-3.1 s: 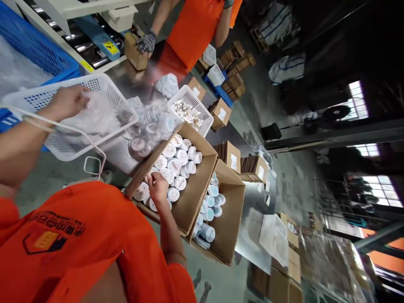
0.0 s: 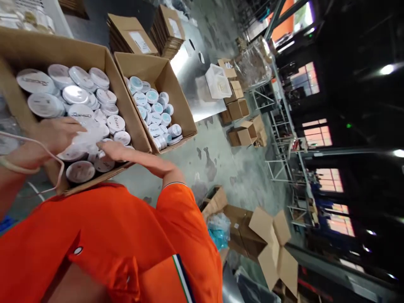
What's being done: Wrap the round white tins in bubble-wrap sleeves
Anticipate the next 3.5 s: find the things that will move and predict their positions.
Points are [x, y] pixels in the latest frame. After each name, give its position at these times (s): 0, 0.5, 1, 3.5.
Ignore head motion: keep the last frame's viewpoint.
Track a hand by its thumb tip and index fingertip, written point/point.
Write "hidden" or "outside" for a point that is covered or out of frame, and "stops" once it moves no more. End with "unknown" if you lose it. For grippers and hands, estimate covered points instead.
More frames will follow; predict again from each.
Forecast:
clear bubble-wrap sleeve: [87, 137] [98, 133] [90, 125] [37, 140]
left hand: [77, 132]/[84, 133] [78, 135]/[91, 127] [77, 122]/[76, 108] [65, 124]/[68, 127]

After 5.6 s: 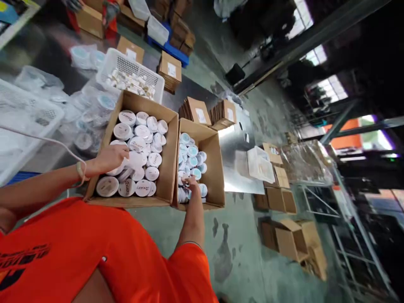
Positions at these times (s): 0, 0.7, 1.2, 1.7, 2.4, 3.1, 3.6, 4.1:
clear bubble-wrap sleeve: [131, 162] [139, 157] [135, 154] [131, 151] [69, 48] hidden hidden hidden
round white tin: hidden [142, 156] [136, 155] [133, 151] [70, 51] hidden hidden hidden
clear bubble-wrap sleeve: hidden hidden hidden hidden hidden [5, 133] outside outside
left hand: [123, 157]/[129, 160] [129, 158]/[138, 149] [129, 162]/[142, 148] [122, 152]/[137, 139] [57, 57]/[63, 43] unknown

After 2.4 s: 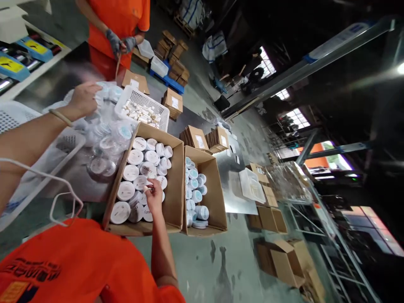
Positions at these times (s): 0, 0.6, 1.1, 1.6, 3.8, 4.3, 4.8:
clear bubble-wrap sleeve: hidden [32, 163] [4, 151] [15, 133] hidden [173, 176] [172, 165]
round white tin: hidden hidden hidden hidden [205, 180] [196, 172] [168, 162]
right hand: [144, 187]/[145, 180] [142, 192]/[142, 187] [125, 184]/[124, 181] [52, 136]/[71, 122] [200, 174]/[200, 175] [199, 169]/[201, 167] [166, 171]/[171, 157]

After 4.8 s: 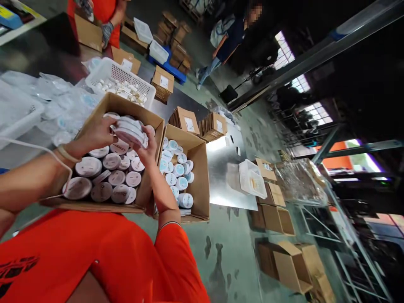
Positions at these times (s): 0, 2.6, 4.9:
clear bubble-wrap sleeve: hidden outside [115, 149]
left hand: [117, 138]/[121, 127] outside [105, 155]/[105, 154]
right hand: [130, 142]/[137, 127] [71, 129]/[78, 117] [143, 146]/[143, 149]

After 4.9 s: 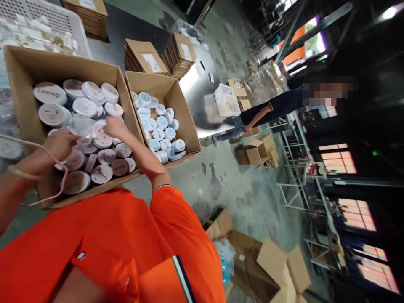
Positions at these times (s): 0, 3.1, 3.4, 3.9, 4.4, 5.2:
clear bubble-wrap sleeve: [85, 131] outside outside outside outside outside
bubble-wrapped white tin: hidden hidden hidden hidden outside [0, 81]
left hand: [79, 143]/[79, 142] outside outside outside outside outside/[0, 113]
right hand: [115, 114]/[117, 118] outside outside outside outside [4, 84]/[7, 86]

